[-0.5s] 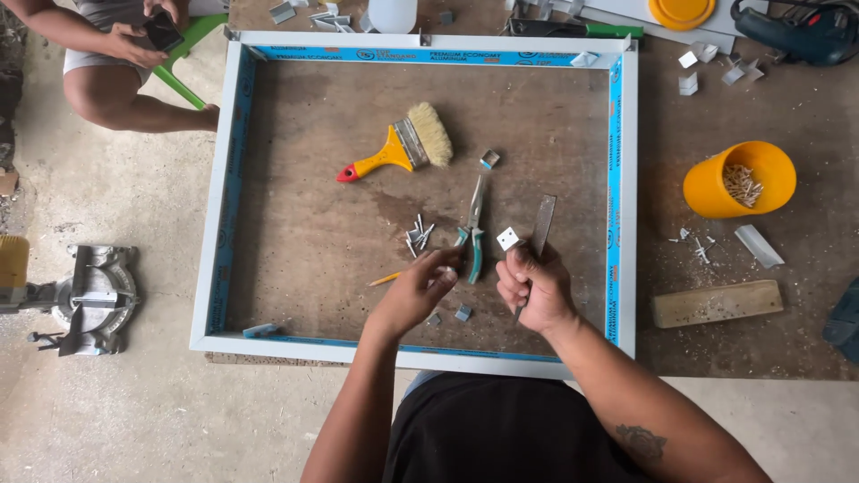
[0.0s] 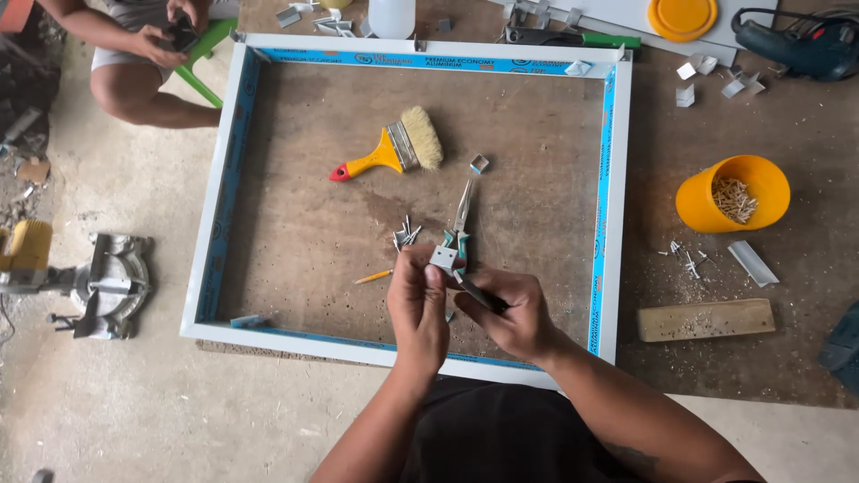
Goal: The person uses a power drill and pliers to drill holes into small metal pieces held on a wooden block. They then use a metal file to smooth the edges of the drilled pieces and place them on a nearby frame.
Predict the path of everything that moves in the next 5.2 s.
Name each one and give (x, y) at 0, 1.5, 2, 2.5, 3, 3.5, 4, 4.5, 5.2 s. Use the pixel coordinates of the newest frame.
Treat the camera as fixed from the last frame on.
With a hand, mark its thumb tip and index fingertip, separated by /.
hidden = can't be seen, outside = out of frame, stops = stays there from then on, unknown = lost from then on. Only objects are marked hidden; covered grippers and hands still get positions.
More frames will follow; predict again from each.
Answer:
flat metal file: (481, 295) (422, 261) (392, 284) (372, 252) (363, 260) (386, 259) (440, 202) (450, 210) (450, 210)
small metal angle bracket: (444, 259) (350, 283) (329, 262) (327, 252) (303, 239) (285, 233) (306, 267) (359, 278) (410, 289)
small metal angle bracket: (419, 316) (419, 316) (419, 316) (419, 316) (419, 316) (419, 316) (419, 316) (418, 318) (608, 363)
left hand: (426, 266)/(446, 271) (320, 281)/(335, 299) (309, 259)/(319, 281) (310, 248)/(319, 271) (289, 236)/(297, 259) (262, 225)/(279, 242) (288, 267)/(302, 271) (334, 297)/(340, 300) (390, 294)/(397, 276)
right hand: (456, 291)/(457, 295) (392, 312)/(397, 258) (388, 323)/(374, 284) (374, 292)/(351, 256) (361, 296)/(340, 261) (394, 281)/(370, 255) (441, 220)/(432, 198) (417, 321)/(415, 312) (604, 368)/(609, 351)

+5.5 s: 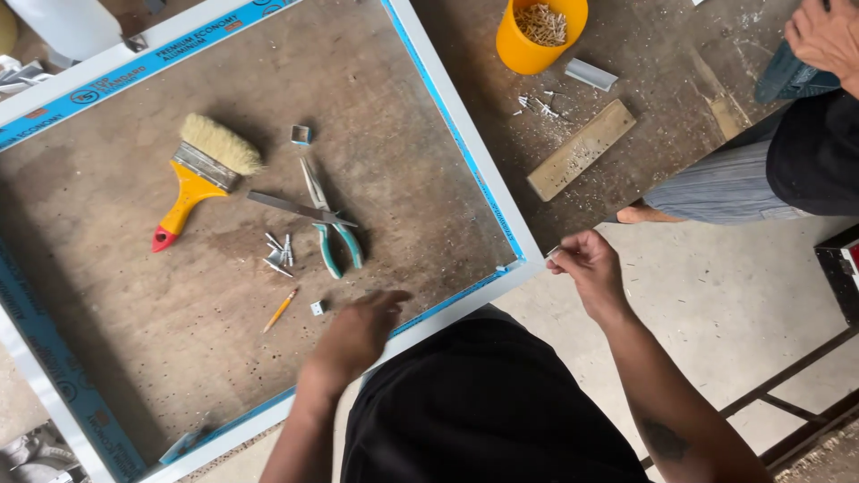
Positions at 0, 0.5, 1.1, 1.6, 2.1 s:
small metal angle bracket: (552, 252) (550, 230) (544, 247) (532, 260) hidden
left hand: (394, 316)/(412, 293) (470, 310)/(477, 272) (460, 312)/(464, 281) (459, 315)/(458, 281) (456, 318)/(455, 282)
right hand: (555, 254)/(561, 237) (544, 238)/(547, 231) (527, 261)/(541, 267) (527, 283)/(533, 258) (543, 285)/(543, 277)

